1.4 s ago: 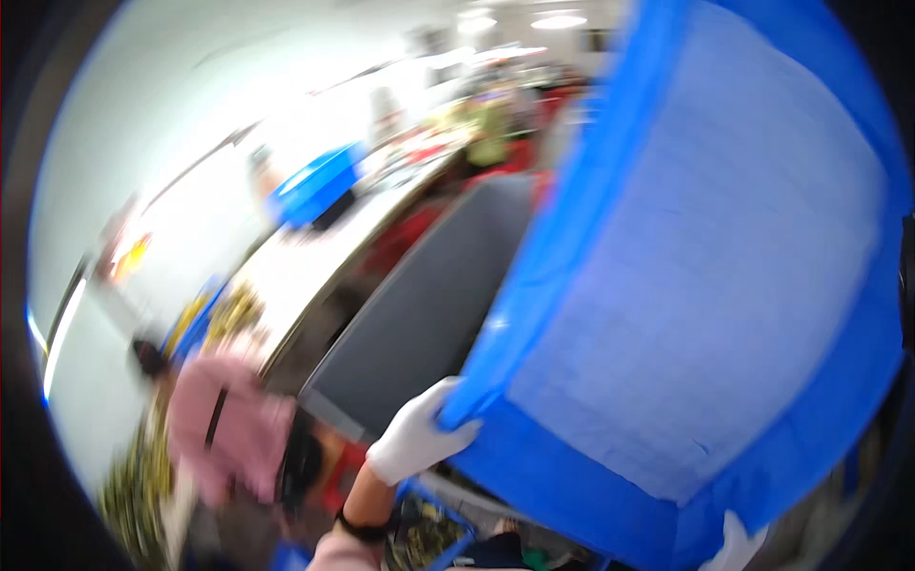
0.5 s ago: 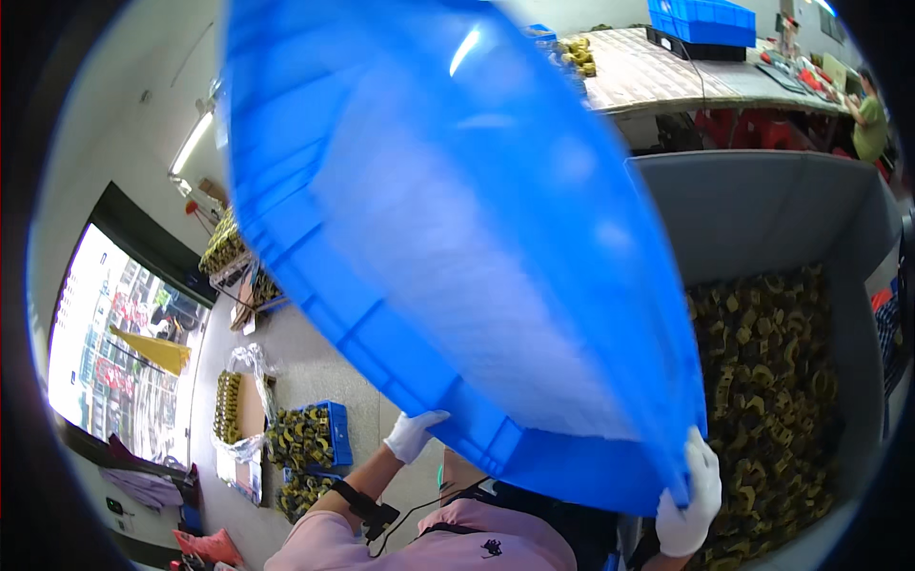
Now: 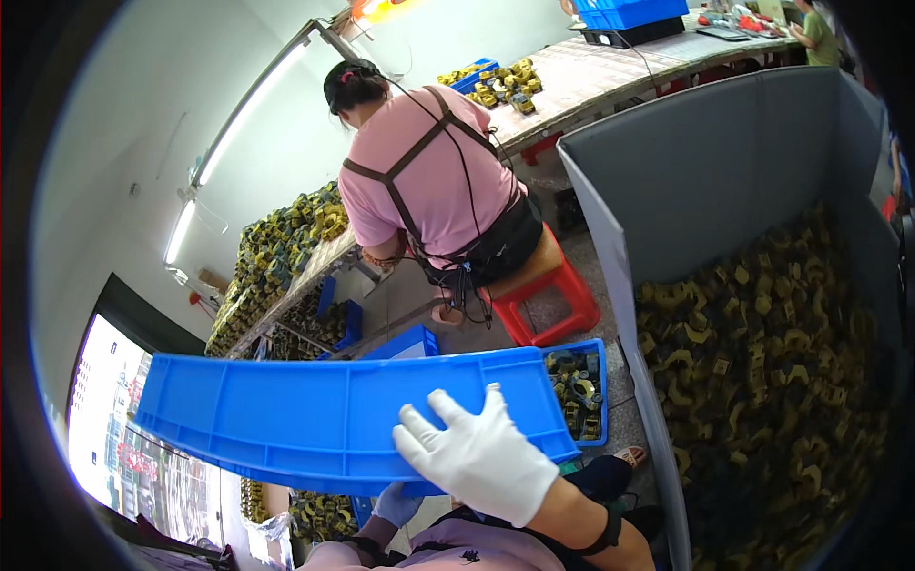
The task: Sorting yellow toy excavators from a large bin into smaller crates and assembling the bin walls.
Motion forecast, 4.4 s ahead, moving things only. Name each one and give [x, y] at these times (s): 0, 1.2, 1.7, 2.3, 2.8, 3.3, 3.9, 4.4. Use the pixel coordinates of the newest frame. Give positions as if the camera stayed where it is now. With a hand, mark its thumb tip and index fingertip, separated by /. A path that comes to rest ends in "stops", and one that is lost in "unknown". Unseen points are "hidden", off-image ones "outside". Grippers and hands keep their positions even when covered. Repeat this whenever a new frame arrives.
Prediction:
blue plastic crate with white liner: [357, 421] [421, 478] [437, 512] [440, 509] [474, 468] stops
left hand: [403, 477]/[412, 468] [447, 515]/[450, 523] [451, 539]/[458, 540] [476, 528]/[468, 536] [478, 413]/[484, 409] [628, 498]/[635, 497] [717, 356]/[720, 350] [697, 413]/[702, 409]
right hand: [433, 457]/[407, 425] [545, 444]/[543, 436] [524, 465]/[521, 456] [522, 478]/[523, 470] [751, 517]/[758, 504] [741, 498]/[746, 503] [736, 473]/[739, 479] [768, 473]/[776, 451]

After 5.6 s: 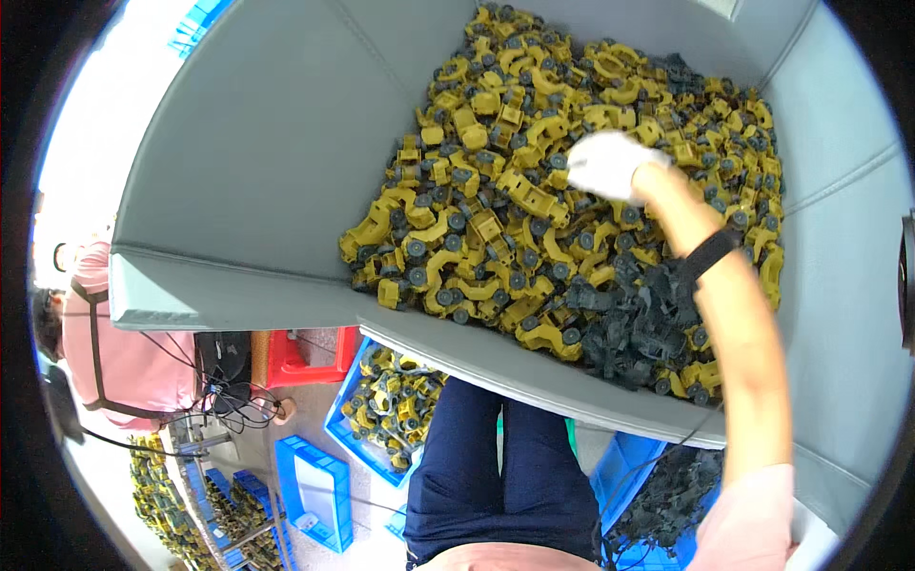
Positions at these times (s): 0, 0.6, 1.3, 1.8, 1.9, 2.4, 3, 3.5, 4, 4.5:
yellow toy excavator chassis: [532, 197] [529, 199] [512, 325] [469, 316] [470, 316] [483, 310] [512, 430] [482, 494] [474, 501] [481, 504]
dark grey plastic toy part: hidden hidden hidden [580, 302] [578, 301] [605, 265] [569, 364] [593, 531] [509, 553] [506, 549]
right hand: [587, 170]/[600, 178] [545, 226]/[556, 203] [537, 302]/[518, 256] [604, 299]/[601, 294] [592, 316]/[588, 307] [598, 281]/[603, 254] [543, 379]/[581, 320] [579, 531]/[631, 470] [489, 558]/[522, 505] [488, 554]/[526, 505]

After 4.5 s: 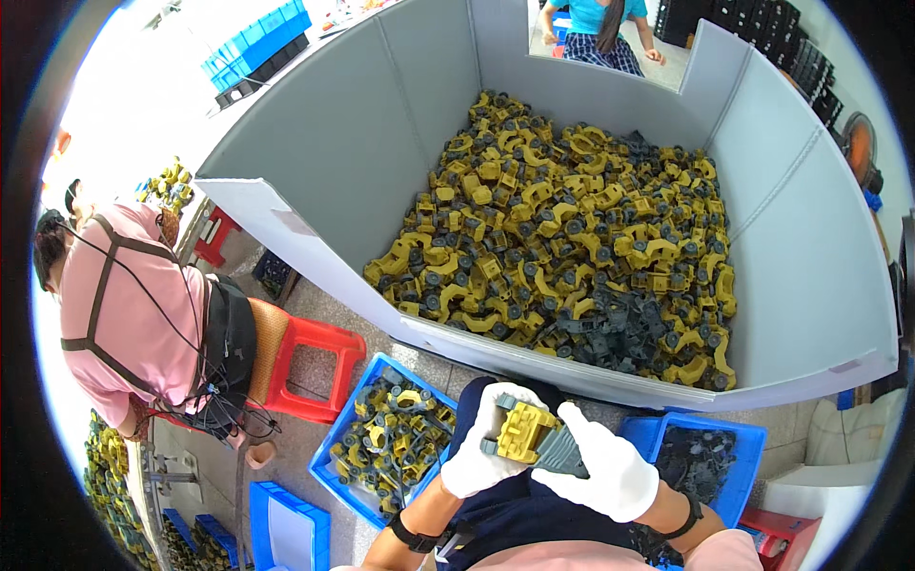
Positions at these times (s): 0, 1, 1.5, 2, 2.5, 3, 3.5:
yellow toy excavator chassis: [523, 433] [515, 440] [510, 442] [512, 443] [495, 445] [503, 473] [381, 446]
dark grey plastic toy part: [560, 453] [544, 452] [529, 432] [531, 422] [521, 451] [515, 452] hidden
left hand: [538, 463]/[523, 397] [520, 486]/[522, 414] [517, 469]/[529, 417] [543, 475]/[541, 434] [513, 492]/[518, 441] [525, 494]/[525, 447] [391, 447]/[394, 443]
right hand: [539, 481]/[569, 405] [528, 484]/[546, 405] [523, 431]/[519, 400] [523, 424]/[522, 396] [505, 479]/[519, 429] [516, 468]/[523, 424] [609, 386]/[625, 360]

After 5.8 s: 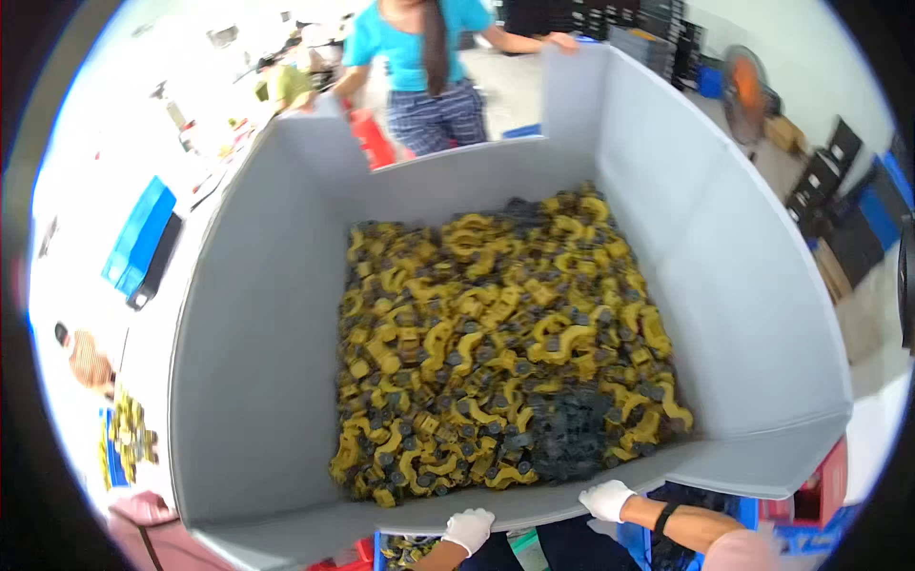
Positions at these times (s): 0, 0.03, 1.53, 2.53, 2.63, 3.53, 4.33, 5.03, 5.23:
large grey bin wall sleeve: [500, 321] [507, 311] [665, 345] [648, 305] [612, 298] [580, 269] [660, 323] [732, 339] [797, 292]
left hand: [483, 525]/[482, 521] [481, 527]/[481, 524] [464, 557]/[458, 545] outside/[463, 561] outside/[458, 563] [457, 568]/[461, 559] outside/[442, 570] outside outside
right hand: [588, 504]/[590, 503] [587, 506]/[589, 504] [565, 529]/[565, 524] [585, 546]/[584, 540] [585, 545]/[585, 539] [590, 538]/[591, 532] [591, 551]/[592, 544] [618, 566]/[618, 556] [635, 570]/[636, 560]

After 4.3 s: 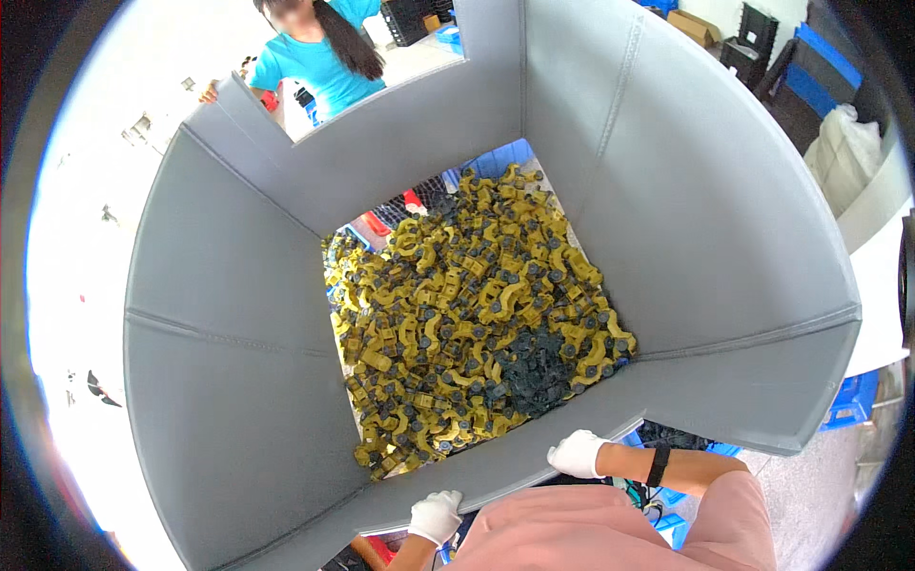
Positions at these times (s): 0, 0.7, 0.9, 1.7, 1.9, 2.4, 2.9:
large grey bin wall sleeve: [479, 285] [463, 286] [450, 276] [409, 279] [410, 278] [409, 290] [418, 322]
left hand: [456, 510]/[456, 502] [447, 511]/[445, 502] [450, 515]/[448, 503] [468, 514]/[459, 502] [473, 516]/[458, 504] [422, 546]/[414, 537] outside/[408, 556]
right hand: [563, 461]/[564, 456] [575, 467]/[576, 459] [585, 467]/[586, 459] [645, 448]/[641, 433] [647, 449]/[638, 432] [589, 515]/[585, 502] [563, 554]/[571, 544]

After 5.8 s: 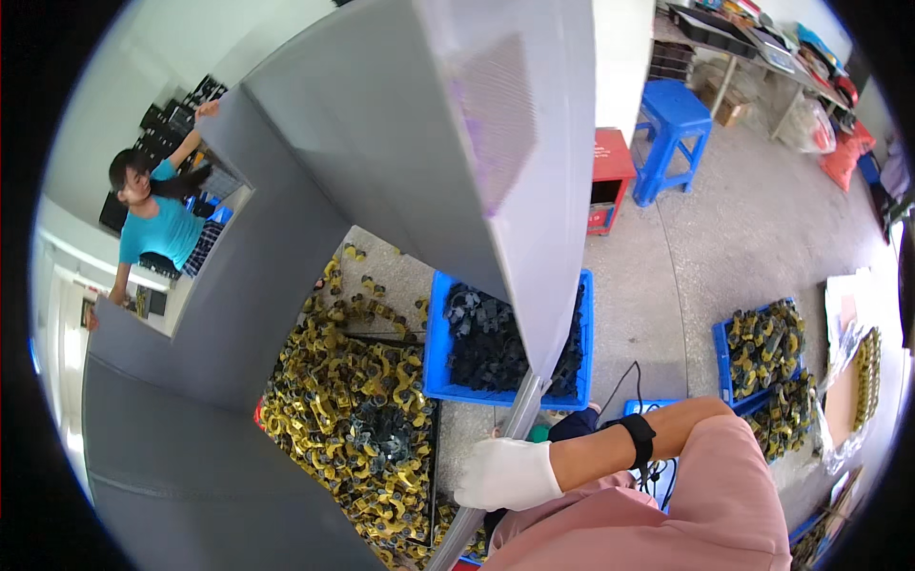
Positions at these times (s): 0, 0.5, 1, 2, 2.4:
large grey bin wall sleeve: [343, 307] [405, 276] [489, 249] [514, 273] [532, 215]
right hand: [489, 501]/[484, 493] [482, 502]/[483, 495] [562, 477]/[558, 465] [647, 435]/[643, 420] [668, 419]/[662, 407]

